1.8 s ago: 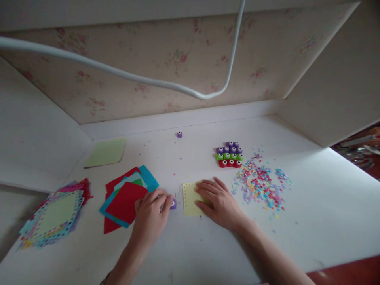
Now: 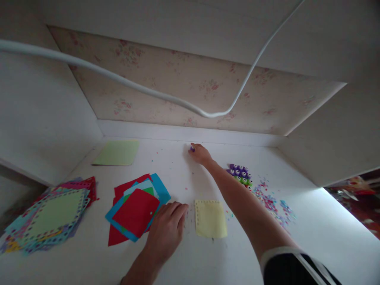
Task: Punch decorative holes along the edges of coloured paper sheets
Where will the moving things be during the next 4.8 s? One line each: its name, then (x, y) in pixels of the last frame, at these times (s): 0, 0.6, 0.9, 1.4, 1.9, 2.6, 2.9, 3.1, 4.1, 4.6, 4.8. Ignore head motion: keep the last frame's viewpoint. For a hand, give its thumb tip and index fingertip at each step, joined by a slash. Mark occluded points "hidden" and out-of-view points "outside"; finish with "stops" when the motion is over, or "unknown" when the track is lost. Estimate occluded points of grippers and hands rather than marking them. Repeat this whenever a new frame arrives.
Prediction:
yellow paper sheet: (211, 219) (211, 219) (210, 219) (219, 213) (215, 214) (215, 214) (211, 216) (213, 219) (207, 219) stops
purple craft punch: (192, 149) (189, 206) (190, 207) (192, 212) (195, 217) (196, 218) (198, 221) (198, 222) (201, 225) (203, 230) (203, 231)
left hand: (184, 211)/(189, 209) (186, 214)/(188, 198) (191, 213)/(191, 203) (192, 216)/(194, 207) (196, 221)/(198, 212) (196, 221)/(198, 213) (199, 226)/(201, 216) (201, 229)/(202, 216) (201, 224)/(204, 218) (202, 227)/(205, 223) (201, 228)/(205, 224)
right hand: (191, 151)/(192, 146) (192, 213)/(186, 197) (215, 215)/(214, 198) (223, 206)/(223, 197) (218, 207)/(219, 198) (219, 208)/(220, 198) (216, 210)/(217, 198) (218, 215)/(217, 198) (215, 222)/(207, 207) stops

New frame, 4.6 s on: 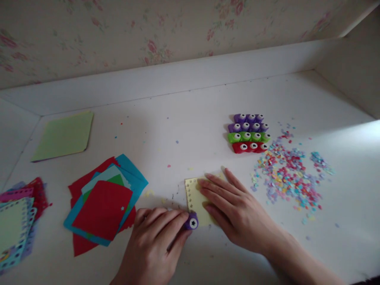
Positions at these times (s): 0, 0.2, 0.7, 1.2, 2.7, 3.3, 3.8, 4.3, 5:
yellow paper sheet: (199, 201) (199, 201) (199, 201) (199, 201) (204, 222) stops
purple craft punch: (192, 222) (192, 222) (192, 222) (193, 225) (169, 272) (224, 284) (237, 118) (236, 123) (234, 130)
left hand: (187, 225)/(193, 217) (187, 225)/(193, 218) (187, 225)/(192, 216) (193, 222)/(194, 217) (166, 253)/(168, 236) outside/(167, 259) (159, 270)/(168, 259) (154, 278)/(166, 275) (137, 263)/(146, 248)
right hand: (211, 206)/(197, 190) (211, 206)/(197, 191) (211, 206)/(196, 190) (211, 209)/(198, 193) (206, 263)/(193, 233) (227, 275)/(218, 244) (239, 114)/(239, 113) (228, 117)/(231, 114) (212, 224)/(224, 233)

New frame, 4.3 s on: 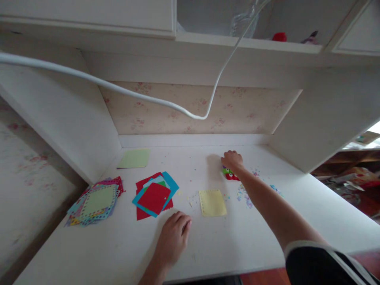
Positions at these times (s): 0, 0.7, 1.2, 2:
left hand: (188, 223)/(193, 224) (181, 214)/(183, 212) (169, 206)/(169, 199) (171, 209)/(172, 202)
right hand: (222, 158)/(224, 158) (216, 200)/(222, 213) (215, 199)/(221, 211) (215, 199)/(220, 211)

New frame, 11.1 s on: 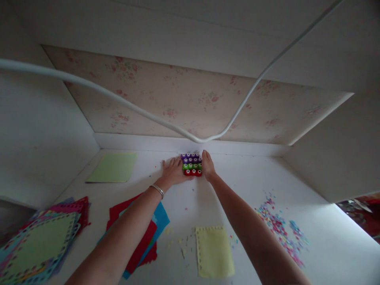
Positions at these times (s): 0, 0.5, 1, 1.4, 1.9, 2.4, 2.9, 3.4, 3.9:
yellow paper sheet: (214, 252) (214, 252) (209, 244) (199, 241) (194, 239) (195, 237) (197, 241) (196, 242) (198, 245)
red craft punch: (199, 173) (198, 173) (211, 189) (216, 246) (216, 249) (227, 242) (222, 249) (219, 252) (219, 253)
left hand: (193, 177)/(186, 160) (194, 209)/(198, 207) (199, 262)/(200, 258) (198, 266)/(198, 249) (198, 263)/(196, 252) (198, 266)/(198, 267) (197, 267)/(201, 266) (197, 266)/(199, 269) (198, 268)/(200, 272)
right hand: (205, 152)/(202, 150) (202, 178)/(196, 172) (212, 192)/(209, 190) (218, 256)/(213, 247) (218, 258)/(212, 249) (230, 243)/(224, 237) (225, 252)/(220, 246) (221, 257)/(216, 252) (220, 257)/(215, 252)

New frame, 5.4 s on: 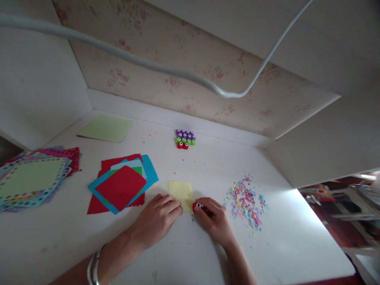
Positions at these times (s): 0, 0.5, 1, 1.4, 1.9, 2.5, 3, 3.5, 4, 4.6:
left hand: (179, 213)/(181, 216) (181, 213)/(185, 206) (180, 212)/(184, 205) (180, 212)/(183, 206) (179, 213)/(181, 206) (179, 212)/(182, 206) (179, 212)/(182, 205) (179, 214)/(183, 207) (178, 215)/(182, 208) (179, 214)/(186, 211)
right hand: (197, 208)/(194, 204) (205, 194)/(199, 193) (197, 196)/(192, 192) (198, 192)/(193, 190) (198, 183)/(195, 182) (196, 185)/(193, 185) (191, 188)/(188, 189) (194, 187)/(193, 192) (200, 189)/(197, 192) (193, 215)/(189, 203)

